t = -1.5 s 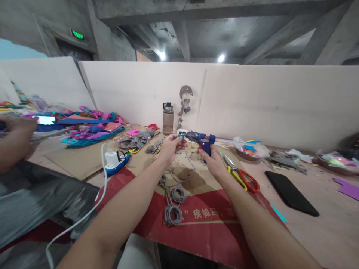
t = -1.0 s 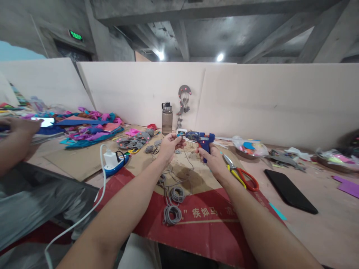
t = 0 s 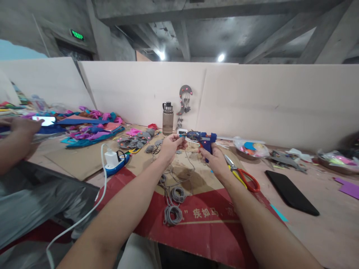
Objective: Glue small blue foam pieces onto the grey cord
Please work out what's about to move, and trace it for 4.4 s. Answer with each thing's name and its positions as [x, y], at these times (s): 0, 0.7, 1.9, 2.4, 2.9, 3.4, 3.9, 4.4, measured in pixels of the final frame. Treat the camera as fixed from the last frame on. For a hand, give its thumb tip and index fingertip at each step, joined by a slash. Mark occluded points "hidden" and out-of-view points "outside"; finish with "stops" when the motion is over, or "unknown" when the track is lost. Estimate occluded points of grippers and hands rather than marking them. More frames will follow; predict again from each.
blue hot glue gun: [205, 139] [205, 139] [199, 158] stops
small blue foam piece: [184, 137] [184, 137] [188, 138] [193, 143] [194, 143] [195, 143] stops
left hand: [187, 136]/[183, 139] [187, 136]/[183, 139] [190, 140]/[186, 142] [193, 146]/[192, 145] [196, 144]/[194, 147] [196, 145]/[193, 148] [198, 146]/[195, 149] [198, 147]/[196, 149]
right hand: [201, 149]/[201, 145] [201, 148]/[201, 144] [202, 152]/[208, 153] [197, 147]/[198, 147] [198, 147]/[196, 147] [200, 146]/[199, 147] [201, 144]/[201, 148] [202, 144]/[204, 144]

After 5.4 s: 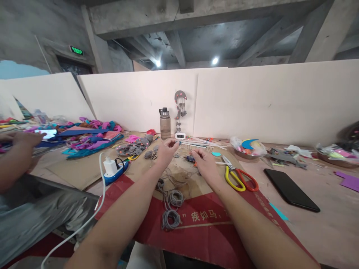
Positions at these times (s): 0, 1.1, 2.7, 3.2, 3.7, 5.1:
blue hot glue gun: [191, 160] [191, 160] [197, 144] [204, 140] [198, 145] hidden
small blue foam piece: [179, 143] [161, 134] [177, 145] [175, 144] [176, 144] [178, 143]
grey cord: [175, 183] [175, 190] stops
left hand: [179, 142]/[178, 145] [161, 133]/[159, 137] [178, 143]/[176, 148] [176, 142]/[174, 147] [177, 143]/[176, 147] [179, 141]/[177, 145]
right hand: [192, 152]/[190, 156] [198, 167]/[197, 183] [196, 154]/[197, 152] [204, 149]/[203, 147] [196, 154]/[197, 155] unknown

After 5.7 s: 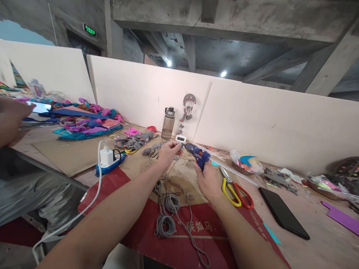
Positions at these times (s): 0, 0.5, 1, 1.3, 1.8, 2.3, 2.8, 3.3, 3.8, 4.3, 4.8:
blue hot glue gun: [199, 154] [199, 154] [199, 154] [199, 154] [195, 166] [197, 172] stops
small blue foam piece: [182, 146] [182, 146] [182, 146] [181, 145] [182, 143] [192, 153] [197, 155] [195, 156] [197, 158] stops
left hand: [183, 144]/[180, 148] [183, 144]/[181, 147] [184, 144]/[181, 147] [182, 143]/[179, 146] [183, 142]/[180, 145] [191, 153]/[191, 153] [194, 155]/[192, 157] [194, 156]/[193, 159] [195, 159]/[194, 162] [194, 162]/[197, 161] [191, 161]/[193, 160]

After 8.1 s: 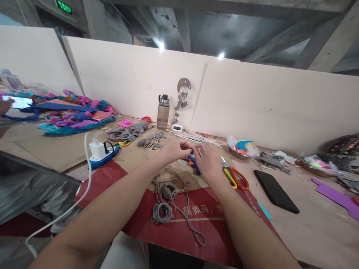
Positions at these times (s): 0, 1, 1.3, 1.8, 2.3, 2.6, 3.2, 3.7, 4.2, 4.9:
small blue foam piece: [192, 149] [190, 148] [191, 147] [192, 149] [192, 150] [189, 148] [190, 146] [191, 148] [194, 148] [183, 139]
left hand: [190, 152]/[192, 152] [189, 147]/[190, 148] [190, 148]/[190, 148] [194, 149]/[193, 151] [195, 150]/[194, 149] [188, 147]/[188, 147] [189, 145]/[189, 145] [191, 146]/[191, 146] [194, 144]/[193, 145] [182, 138]/[182, 139]

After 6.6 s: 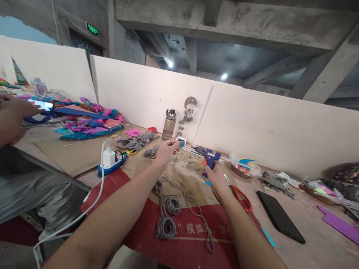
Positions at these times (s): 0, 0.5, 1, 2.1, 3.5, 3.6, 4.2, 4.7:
blue hot glue gun: [209, 155] [206, 155] [202, 155] [202, 156] [198, 166] [198, 166] [196, 169] [196, 169]
small blue foam piece: [182, 144] [182, 145] [184, 145] [184, 146] [187, 148] [189, 149] [195, 156] [197, 158]
left hand: [181, 142]/[180, 145] [181, 144]/[180, 146] [183, 144]/[182, 147] [184, 145]/[183, 147] [187, 146]/[184, 148] [188, 148]/[187, 149] [192, 155]/[192, 156] [195, 157]/[193, 158]

